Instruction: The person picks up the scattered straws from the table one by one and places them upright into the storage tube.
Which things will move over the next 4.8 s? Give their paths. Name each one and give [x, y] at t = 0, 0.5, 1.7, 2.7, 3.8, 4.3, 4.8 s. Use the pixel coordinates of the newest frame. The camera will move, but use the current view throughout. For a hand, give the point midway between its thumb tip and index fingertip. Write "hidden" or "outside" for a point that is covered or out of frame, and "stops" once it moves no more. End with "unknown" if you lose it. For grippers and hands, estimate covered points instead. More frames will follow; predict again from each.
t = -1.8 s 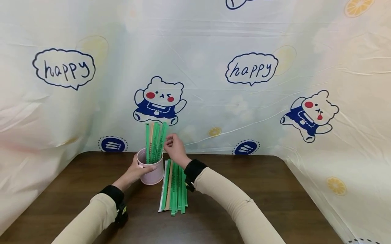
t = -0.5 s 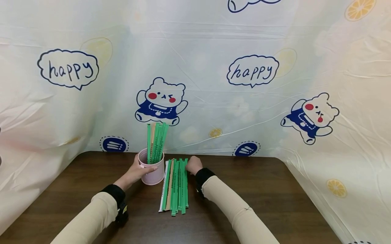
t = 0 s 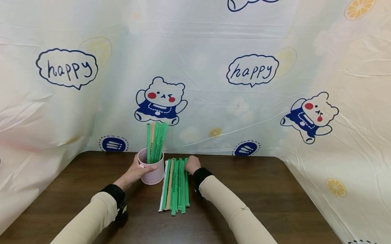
green paper-wrapped straw: [187, 183] [188, 183] [185, 147] [165, 128] [163, 143] [163, 144] hidden
right hand: [181, 169] [180, 169] [178, 130] [163, 113] [158, 134] [159, 137] [163, 138]

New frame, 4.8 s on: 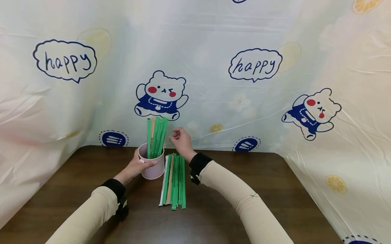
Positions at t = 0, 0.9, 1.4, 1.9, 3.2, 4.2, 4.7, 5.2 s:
green paper-wrapped straw: [183, 182] [183, 182] [183, 182] [186, 181] [187, 165] [170, 122] [166, 132] [164, 139]
right hand: [164, 133] [180, 166] [179, 166] [178, 166] [180, 146] [168, 108] [162, 120] [158, 129]

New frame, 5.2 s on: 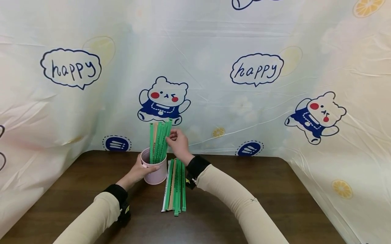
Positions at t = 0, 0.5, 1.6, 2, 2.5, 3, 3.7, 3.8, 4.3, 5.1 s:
green paper-wrapped straw: [184, 186] [184, 186] [184, 186] [183, 185] [187, 185] [188, 180] [183, 136] [180, 129] [167, 129] [166, 143]
right hand: [161, 133] [161, 140] [176, 169] [176, 170] [179, 172] [180, 166] [177, 123] [175, 118] [165, 118] [162, 137]

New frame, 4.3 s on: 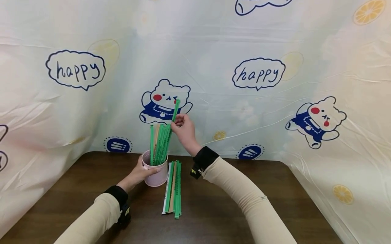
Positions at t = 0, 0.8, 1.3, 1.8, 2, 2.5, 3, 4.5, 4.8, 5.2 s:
green paper-wrapped straw: [170, 131] [168, 145] [167, 146] hidden hidden hidden hidden hidden hidden hidden
green paper-wrapped straw: [180, 188] [180, 188] [180, 188] [180, 188] [180, 188] [180, 188] [179, 188] [184, 183] [186, 174] [184, 153]
right hand: [167, 120] [164, 139] [162, 143] [170, 142] [172, 148] [176, 167] [172, 175] [178, 171] [179, 159] [179, 141]

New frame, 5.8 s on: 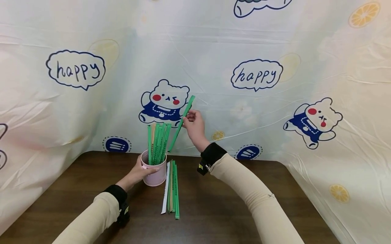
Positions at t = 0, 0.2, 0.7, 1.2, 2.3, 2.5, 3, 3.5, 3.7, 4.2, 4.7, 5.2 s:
green paper-wrapped straw: [181, 123] [176, 126] [169, 138] [166, 145] hidden hidden hidden hidden hidden hidden hidden hidden
green paper-wrapped straw: [177, 192] [177, 192] [177, 192] [177, 192] [177, 192] [177, 192] [176, 192] [180, 190] [181, 190] [184, 174] [182, 140] [176, 126]
right hand: [179, 115] [175, 117] [166, 131] [162, 142] [173, 162] [173, 170] [172, 178] [172, 177] [171, 178] [176, 160] [175, 128] [172, 116]

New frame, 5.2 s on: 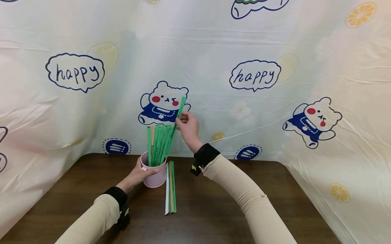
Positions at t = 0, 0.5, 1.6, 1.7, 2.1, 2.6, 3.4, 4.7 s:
green paper-wrapped straw: [175, 127] [169, 139] [166, 147] hidden hidden hidden hidden hidden
green paper-wrapped straw: [174, 187] [174, 187] [174, 187] [174, 187] [174, 187] [174, 187] [173, 187] [185, 166]
right hand: [171, 117] [166, 131] [162, 146] [164, 145] [169, 167] [168, 175] [169, 177] [177, 157]

